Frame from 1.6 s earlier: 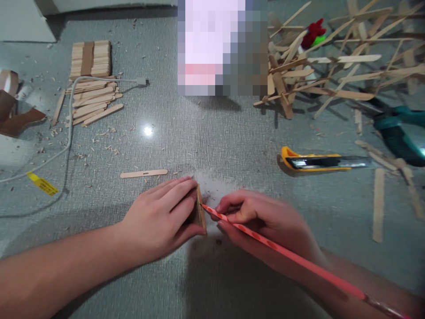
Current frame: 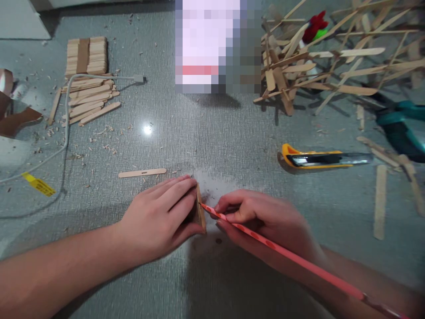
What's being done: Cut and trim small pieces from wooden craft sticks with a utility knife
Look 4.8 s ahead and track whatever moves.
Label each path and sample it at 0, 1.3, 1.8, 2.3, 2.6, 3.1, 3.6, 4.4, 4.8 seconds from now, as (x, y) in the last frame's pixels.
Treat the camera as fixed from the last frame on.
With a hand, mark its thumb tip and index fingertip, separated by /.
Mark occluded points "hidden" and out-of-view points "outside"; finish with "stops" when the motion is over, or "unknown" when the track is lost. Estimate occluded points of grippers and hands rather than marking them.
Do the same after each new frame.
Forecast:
red pencil: (279, 249) (282, 252) (281, 249) (286, 241) (287, 244) (293, 245) (268, 265) (262, 260) (266, 257)
left hand: (206, 228)/(200, 196) (207, 229)/(197, 196) (205, 226)/(197, 195) (205, 229)/(197, 197) (206, 231)/(197, 191) (207, 229)/(198, 188) (209, 230)/(199, 188) (201, 219)/(203, 187) (199, 218)/(203, 187)
right hand: (221, 218)/(235, 232) (222, 222)/(240, 237) (222, 219)/(238, 231) (224, 219)/(240, 230) (229, 218)/(239, 228) (235, 214)/(230, 222) (225, 231)/(215, 235) (221, 228)/(209, 228) (223, 227)/(211, 225)

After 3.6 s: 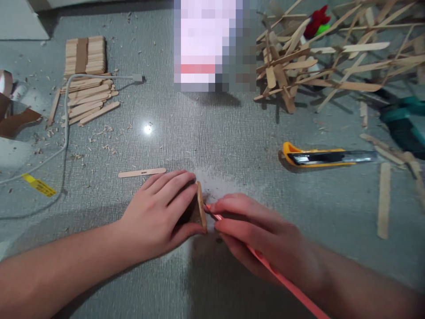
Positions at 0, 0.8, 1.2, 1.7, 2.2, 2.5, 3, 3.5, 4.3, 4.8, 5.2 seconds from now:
red pencil: (268, 265) (262, 260) (267, 257) (284, 242) (275, 232) stops
left hand: (209, 229)/(199, 188) (201, 219)/(203, 187) (199, 218)/(203, 186) (199, 218)/(203, 186) (197, 216)/(203, 187) stops
right hand: (225, 231)/(215, 235) (221, 228)/(209, 228) (223, 227)/(211, 225) (229, 214)/(225, 218) (222, 209)/(240, 222) (222, 209)/(238, 220) (223, 209)/(242, 223) (224, 208)/(242, 221) (224, 211)/(244, 225) (223, 209)/(242, 223) (224, 211)/(245, 224)

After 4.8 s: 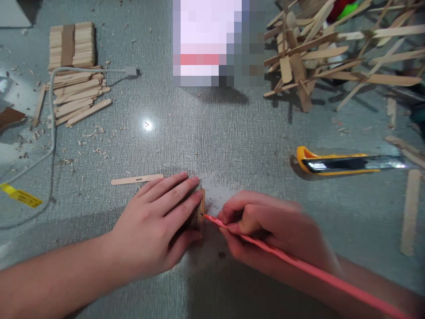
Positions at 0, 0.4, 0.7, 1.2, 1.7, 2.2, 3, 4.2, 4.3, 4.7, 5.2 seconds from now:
red pencil: (291, 260) (290, 260) (291, 261) (290, 261) (290, 262) (289, 261) (290, 261) (289, 262) (290, 261) (297, 263) (277, 288)
right hand: (227, 225)/(249, 244) (228, 226)/(252, 246) (227, 225)/(249, 244) (228, 226)/(250, 245) (228, 226)/(249, 245) (228, 226)/(250, 246) (228, 226)/(250, 246) (228, 227)/(249, 245) (228, 227)/(250, 245) (231, 227)/(247, 242) (233, 234)/(215, 235)

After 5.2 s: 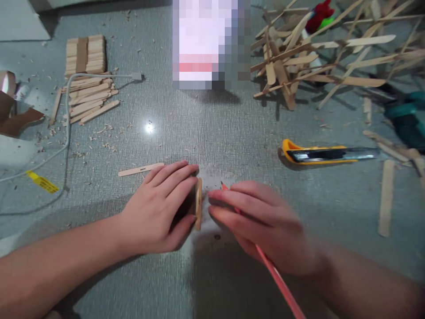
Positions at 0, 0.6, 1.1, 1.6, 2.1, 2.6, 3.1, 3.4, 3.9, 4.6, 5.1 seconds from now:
red pencil: (262, 253) (267, 271) (254, 248) (249, 238) (249, 238) (247, 237) (248, 237) (251, 251) (250, 242) (253, 239) (254, 240)
crossed wooden craft stick piece: (199, 205) (202, 208) (199, 205) (194, 191) (195, 190) (194, 188) (196, 186) (196, 189) (199, 187) (202, 192) (204, 193)
left hand: (193, 215)/(198, 183) (200, 232)/(188, 179) (196, 229)/(188, 182) (194, 226)/(189, 182) (192, 225)/(186, 183) (191, 224)/(186, 183) (193, 226)/(191, 184) (198, 228)/(192, 193) (201, 218)/(196, 189) (193, 213)/(201, 196) (192, 215)/(203, 202)
right hand: (226, 214)/(211, 215) (223, 210)/(209, 206) (221, 200)/(209, 190) (233, 191)/(214, 180) (233, 191)/(215, 180) (231, 190)/(213, 179) (230, 191)/(211, 180) (222, 199)/(204, 189) (225, 202)/(203, 190) (234, 207)/(209, 198) (236, 207)/(207, 198)

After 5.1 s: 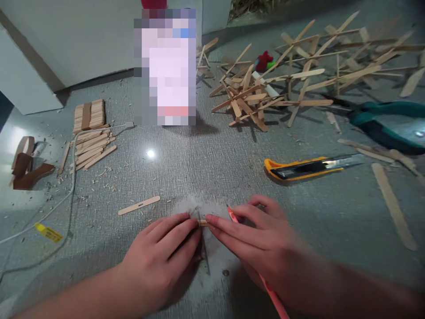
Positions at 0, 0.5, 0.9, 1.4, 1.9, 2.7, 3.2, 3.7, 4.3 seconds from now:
red pencil: (262, 276) (260, 270) (276, 265) (281, 261) (277, 259) (278, 258) (278, 256) (278, 255) (283, 255)
left hand: (195, 251)/(203, 235) (196, 253)/(206, 238) (195, 256)/(206, 236) (198, 257)/(206, 237) (199, 256)/(207, 237) (197, 257)/(207, 237) (197, 257)/(207, 238) (199, 256)/(207, 237) (202, 256)/(209, 238)
right hand: (237, 237)/(207, 231) (233, 235)/(208, 229) (234, 234)/(219, 234) (232, 233)/(241, 247) (229, 232)/(243, 248) (228, 231)/(243, 247) (229, 232)/(246, 248) (229, 233)/(245, 247) (233, 231)/(244, 243)

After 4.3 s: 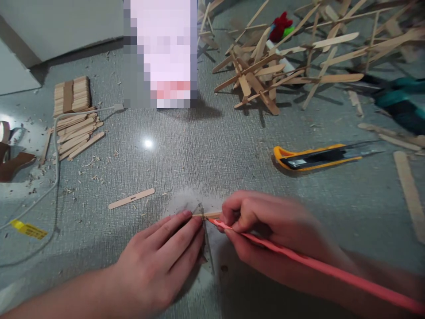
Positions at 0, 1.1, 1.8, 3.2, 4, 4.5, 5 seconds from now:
red pencil: hidden hidden hidden (199, 289) (152, 183) stops
crossed wooden craft stick piece: (205, 215) (206, 216) (204, 217) (196, 217) (192, 214) (189, 215) (182, 224)
left hand: (198, 253)/(206, 233) (196, 253)/(207, 234) (197, 252)/(204, 232) (195, 256)/(189, 244) (186, 240)/(191, 232) (186, 231)/(187, 212) (180, 219)/(180, 197)
right hand: (233, 227)/(247, 242) (233, 227)/(250, 246) (232, 227)/(245, 240) (230, 195)/(233, 180) (220, 180)/(221, 168) (214, 188)/(214, 169) (212, 178)/(215, 161)

